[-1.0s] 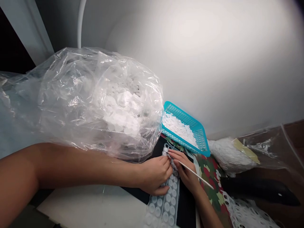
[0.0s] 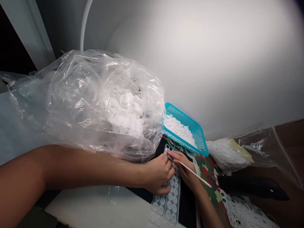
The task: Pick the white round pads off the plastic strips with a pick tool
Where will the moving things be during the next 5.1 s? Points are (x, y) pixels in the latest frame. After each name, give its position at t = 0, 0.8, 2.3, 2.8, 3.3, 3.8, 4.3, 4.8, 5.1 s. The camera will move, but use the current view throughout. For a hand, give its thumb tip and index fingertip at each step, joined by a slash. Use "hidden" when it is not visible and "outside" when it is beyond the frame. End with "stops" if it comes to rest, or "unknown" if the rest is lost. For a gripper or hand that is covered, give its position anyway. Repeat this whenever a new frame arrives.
thin white pick tool: (193, 172) (198, 180) (210, 168) (212, 169) (193, 165) (193, 174) (191, 178) (187, 185) (192, 183)
translucent plastic strip of round pads: (168, 193) (168, 191) (168, 186) stops
right hand: (175, 161)/(168, 153) (187, 156)/(183, 146) (200, 154)/(196, 146) (202, 155)/(197, 146) (179, 158)/(174, 153) (178, 167)/(172, 158) (177, 169)/(172, 160) (178, 167)/(175, 156) (178, 168)/(173, 159)

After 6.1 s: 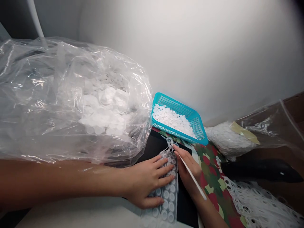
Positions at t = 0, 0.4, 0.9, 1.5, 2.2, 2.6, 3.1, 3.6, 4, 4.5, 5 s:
thin white pick tool: (191, 174) (194, 167) (186, 174) (190, 174) (194, 165) (186, 180) (223, 168) (216, 161) (199, 171) (194, 176) (190, 182)
left hand: (164, 204)/(176, 177) (164, 204)/(176, 177) (164, 204)/(175, 177) (164, 205)/(175, 177) (164, 205)/(175, 177) (164, 205)/(174, 178) (163, 205)/(175, 178) (163, 203)/(172, 171) (164, 203)/(169, 167) stops
right hand: (177, 157)/(173, 146) (177, 158)/(170, 151) (171, 161)/(164, 151) (172, 162)/(163, 153) (172, 159)/(163, 152) (166, 163)/(157, 153) (194, 145)/(187, 135) (196, 142)/(191, 132) (177, 160)/(169, 153) (174, 163)/(166, 155) (174, 165)/(166, 158)

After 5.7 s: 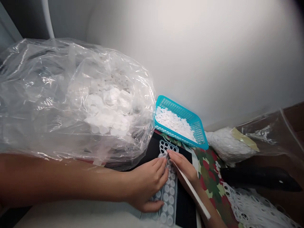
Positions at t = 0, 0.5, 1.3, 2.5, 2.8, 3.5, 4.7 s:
thin white pick tool: (190, 186) (197, 190) (200, 188) (205, 190) (204, 195) (204, 190) (212, 195)
left hand: (164, 204)/(169, 170) (164, 205)/(170, 172) (164, 205)/(173, 175) stops
right hand: (176, 163)/(168, 154) (179, 167)/(173, 157) (177, 168)/(171, 160) (187, 163)/(183, 154) (186, 168)/(181, 159) (181, 170)/(175, 162) (191, 167)/(187, 158)

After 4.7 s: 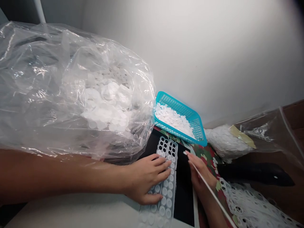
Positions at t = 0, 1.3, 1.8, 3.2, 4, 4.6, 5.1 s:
thin white pick tool: (210, 190) (201, 193) (195, 194) (196, 195) (193, 191) (194, 185) (191, 187)
left hand: (163, 200)/(174, 172) (162, 200)/(176, 174) (163, 200)/(175, 174) (163, 198)/(171, 175) (163, 198)/(169, 175) (161, 196)/(165, 176) (161, 196)/(166, 176)
right hand: (190, 163)/(186, 155) (183, 166)/(177, 157) (178, 170)/(172, 161) (178, 171)/(169, 162) (176, 166)/(169, 157) (172, 167)/(165, 159) (172, 166)/(164, 158)

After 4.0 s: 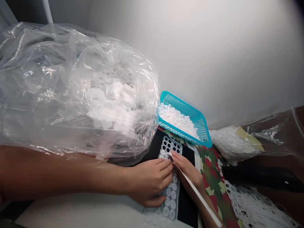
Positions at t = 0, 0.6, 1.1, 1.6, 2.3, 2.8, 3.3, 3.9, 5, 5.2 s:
thin white pick tool: (197, 193) (198, 187) (195, 189) (204, 182) (192, 184) (193, 182) (190, 186) (193, 183) (191, 175) (197, 174)
left hand: (166, 199)/(173, 176) (165, 196)/(168, 177) (165, 197)/(169, 177) (163, 197)/(170, 176) (164, 197)/(169, 177) (165, 196)/(168, 177) (164, 196)/(168, 177) (163, 196)/(170, 178) (166, 196)/(167, 169) (166, 196)/(167, 169)
right hand: (180, 167)/(173, 157) (176, 168)/(168, 159) (176, 167)/(167, 158) (186, 160)/(182, 150) (174, 164)/(167, 154) (172, 165)/(165, 157) (173, 164)/(165, 154) (177, 161)/(171, 150) (178, 155)/(171, 146) (180, 153)/(176, 144)

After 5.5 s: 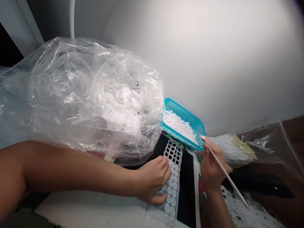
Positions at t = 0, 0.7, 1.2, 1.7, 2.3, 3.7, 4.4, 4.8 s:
thin white pick tool: (225, 172) (195, 179) (194, 187) (206, 191) (197, 197) (203, 193) (203, 201) (204, 199)
left hand: (167, 196)/(168, 170) (169, 192)/(167, 176) (169, 192)/(167, 177) (167, 192)/(167, 177) (169, 192)/(167, 176) (168, 194)/(163, 180) stops
right hand: (203, 149)/(203, 140) (171, 167)/(166, 162) (172, 169)/(164, 162) (187, 163)/(183, 154) (175, 172)/(169, 162) (186, 167)/(183, 157) (180, 176)/(175, 167) (180, 177)/(174, 169)

